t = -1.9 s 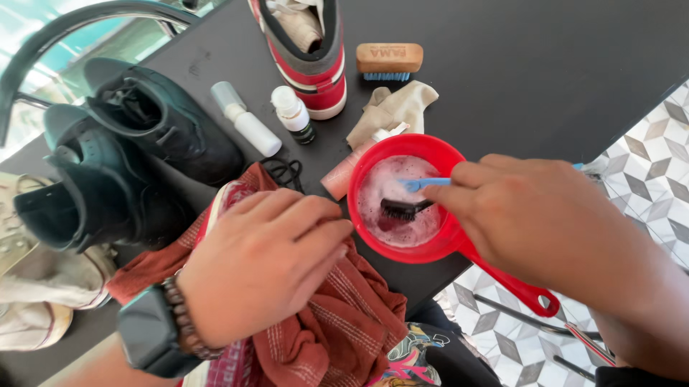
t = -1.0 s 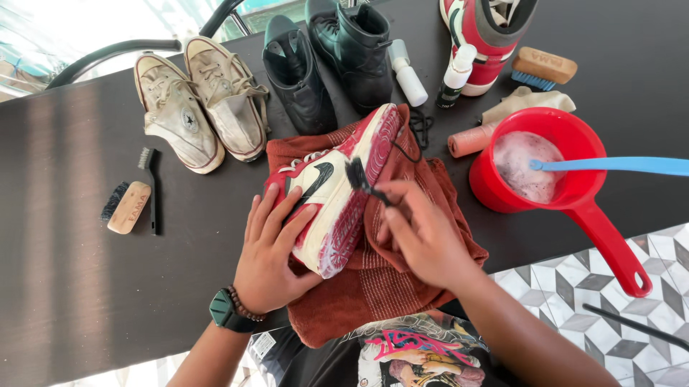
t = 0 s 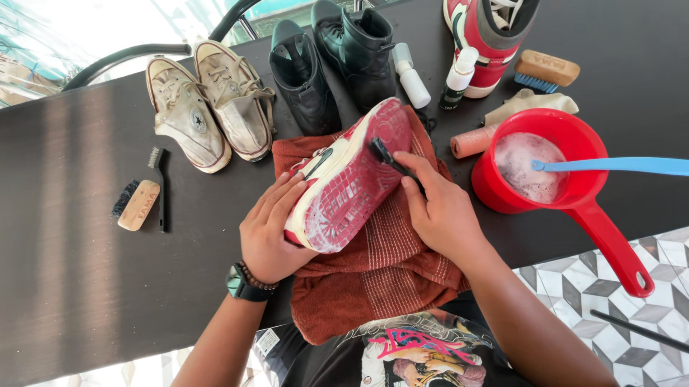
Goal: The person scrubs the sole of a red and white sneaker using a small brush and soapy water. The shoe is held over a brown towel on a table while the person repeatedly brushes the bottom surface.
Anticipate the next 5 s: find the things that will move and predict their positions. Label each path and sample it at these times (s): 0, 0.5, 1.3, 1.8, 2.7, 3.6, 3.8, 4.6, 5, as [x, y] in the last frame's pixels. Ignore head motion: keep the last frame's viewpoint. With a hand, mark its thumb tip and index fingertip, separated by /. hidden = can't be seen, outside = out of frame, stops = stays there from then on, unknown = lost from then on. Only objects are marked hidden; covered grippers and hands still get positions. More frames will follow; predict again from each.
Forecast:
red and white sneaker with soapy sole: [347, 177] [347, 177] [347, 179] [345, 179] [341, 178] [345, 179] [346, 179] [345, 181] [341, 190]
small black scrubbing brush: [398, 167] [379, 179] [359, 209] [378, 184] [347, 219] [370, 177] [371, 189] [377, 188] [397, 148]
left hand: [341, 233]/[306, 183] [347, 231]/[312, 185] [344, 228]/[312, 185] [347, 228]/[314, 184] [346, 230]/[312, 183] [346, 231]/[316, 187] [347, 233]/[317, 187] [345, 234]/[314, 189] [329, 243]/[304, 193]
right hand: [407, 177]/[395, 152] [398, 199]/[380, 172] [385, 236]/[361, 206] [398, 205]/[378, 174] [376, 241]/[349, 216] [395, 209]/[372, 178] [403, 211]/[379, 180] [402, 213]/[380, 185] [419, 174]/[400, 141]

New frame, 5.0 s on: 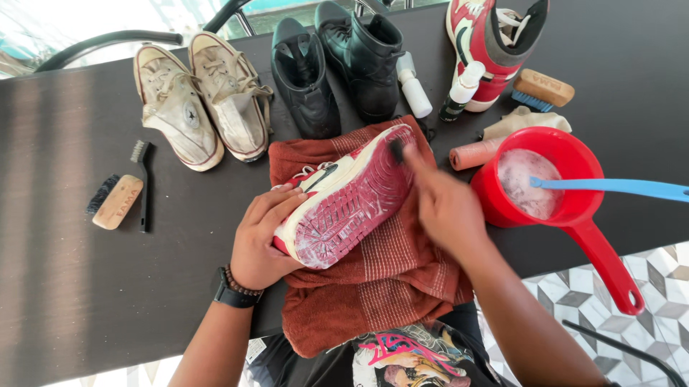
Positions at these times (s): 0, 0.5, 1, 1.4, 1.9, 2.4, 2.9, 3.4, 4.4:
red and white sneaker with soapy sole: [344, 197] [344, 198] [329, 215] [332, 216] [330, 212] [328, 215] [324, 220] stops
small black scrubbing brush: [401, 156] [381, 174] [400, 184] [400, 179] [393, 189] [389, 192] [390, 184] [397, 171] [399, 169]
left hand: [329, 251]/[305, 197] [326, 250]/[302, 199] [265, 277]/[285, 222] [362, 160]/[377, 139] [355, 183]/[368, 134] stops
right hand: [421, 184]/[405, 149] [402, 200]/[384, 172] [419, 207]/[404, 173] [418, 202]/[401, 168] [417, 212]/[395, 184] [413, 216]/[389, 184] [413, 207]/[391, 177] [414, 191]/[397, 161] [419, 190]/[401, 162]

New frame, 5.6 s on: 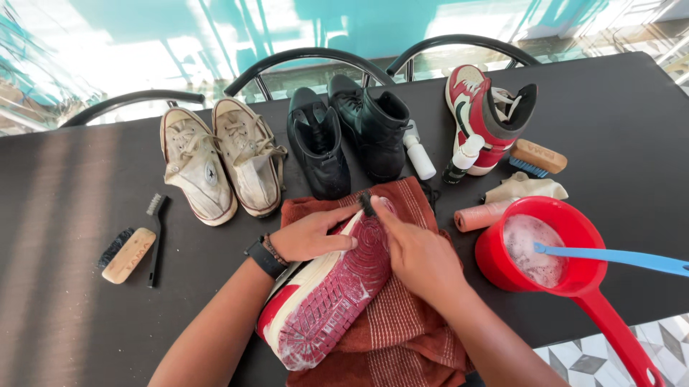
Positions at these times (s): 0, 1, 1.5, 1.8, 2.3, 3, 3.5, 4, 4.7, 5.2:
small black scrubbing brush: [370, 210] [377, 222] [370, 220] [377, 249] [388, 217] [393, 243] [394, 244] [395, 231] [392, 210] [391, 210]
right hand: [393, 237]/[374, 197] [397, 244]/[379, 213] [395, 251]/[373, 216] [404, 279]/[376, 236] [406, 241]/[388, 207] [413, 270]/[393, 230] [412, 268]/[393, 230] [418, 259]/[396, 220] [410, 230]/[391, 201] [406, 231]/[390, 201]

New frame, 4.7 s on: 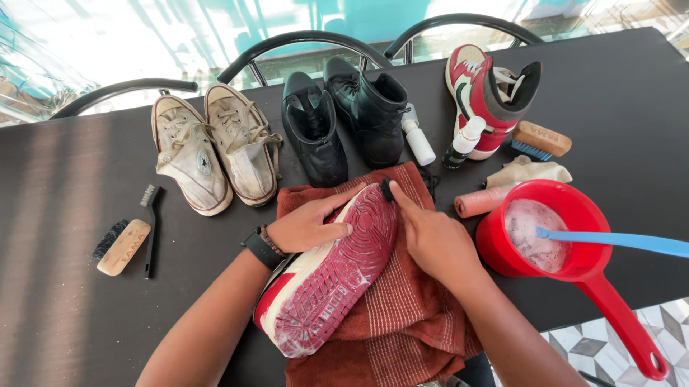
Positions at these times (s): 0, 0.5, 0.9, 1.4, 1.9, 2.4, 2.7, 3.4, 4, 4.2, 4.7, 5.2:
small black scrubbing brush: [390, 196] [389, 195] [389, 198] [390, 197] [366, 195] [377, 205] [387, 227] [372, 199] [383, 209] [388, 222] [389, 214] [392, 216]
right hand: [408, 216]/[389, 187] [404, 217]/[387, 186] [407, 218]/[389, 189] [407, 217]/[391, 190] [385, 214]/[367, 187] [398, 224]/[376, 194] [408, 246]/[384, 217] [390, 213]/[368, 184] [402, 227]/[382, 197] [407, 239]/[386, 209] [406, 230]/[386, 198] [409, 232]/[387, 204]

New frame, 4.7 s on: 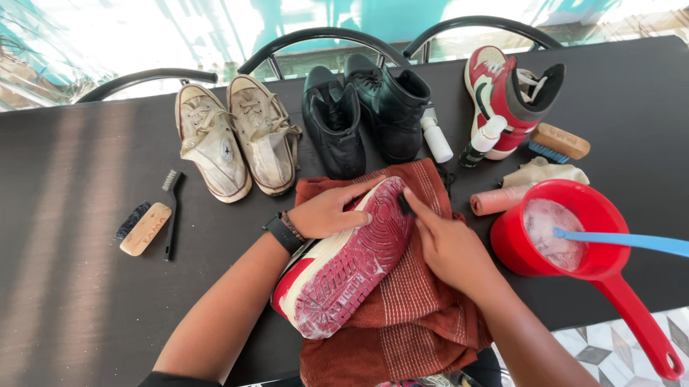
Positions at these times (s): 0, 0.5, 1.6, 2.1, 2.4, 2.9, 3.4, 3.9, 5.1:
small black scrubbing brush: [407, 207] [410, 210] [408, 191] [415, 210] [408, 225] [410, 204] [422, 199] [416, 203] [424, 200]
right hand: [424, 224]/[405, 192] [427, 226]/[405, 198] [415, 201]/[407, 191] [421, 219]/[414, 206] [418, 229]/[403, 217] [426, 218]/[410, 198] [432, 212]/[431, 207] [427, 215]/[423, 206] [435, 212]/[427, 202]

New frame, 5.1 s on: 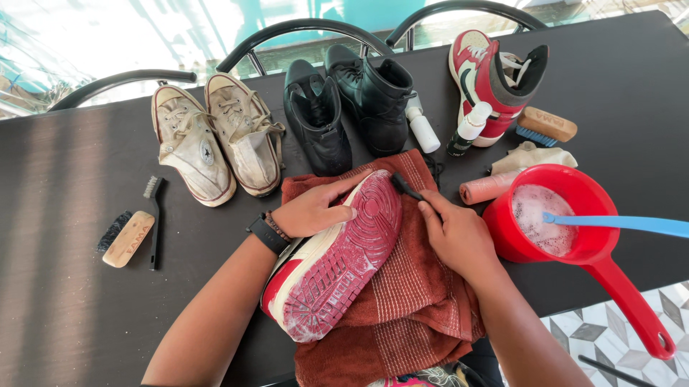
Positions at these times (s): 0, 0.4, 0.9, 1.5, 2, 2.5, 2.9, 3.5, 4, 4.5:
small black scrubbing brush: [412, 193] [410, 212] [410, 218] [408, 221] [409, 240] [407, 254] [391, 237] [392, 247] [398, 241] [379, 238]
right hand: [424, 205]/[416, 195] [424, 222]/[415, 210] [426, 232]/[413, 215] [424, 233]/[412, 217] [429, 248]/[413, 231] [425, 271]/[408, 243] [408, 256]/[393, 226] [411, 253]/[393, 237] [426, 250]/[405, 237] [412, 251]/[387, 238]

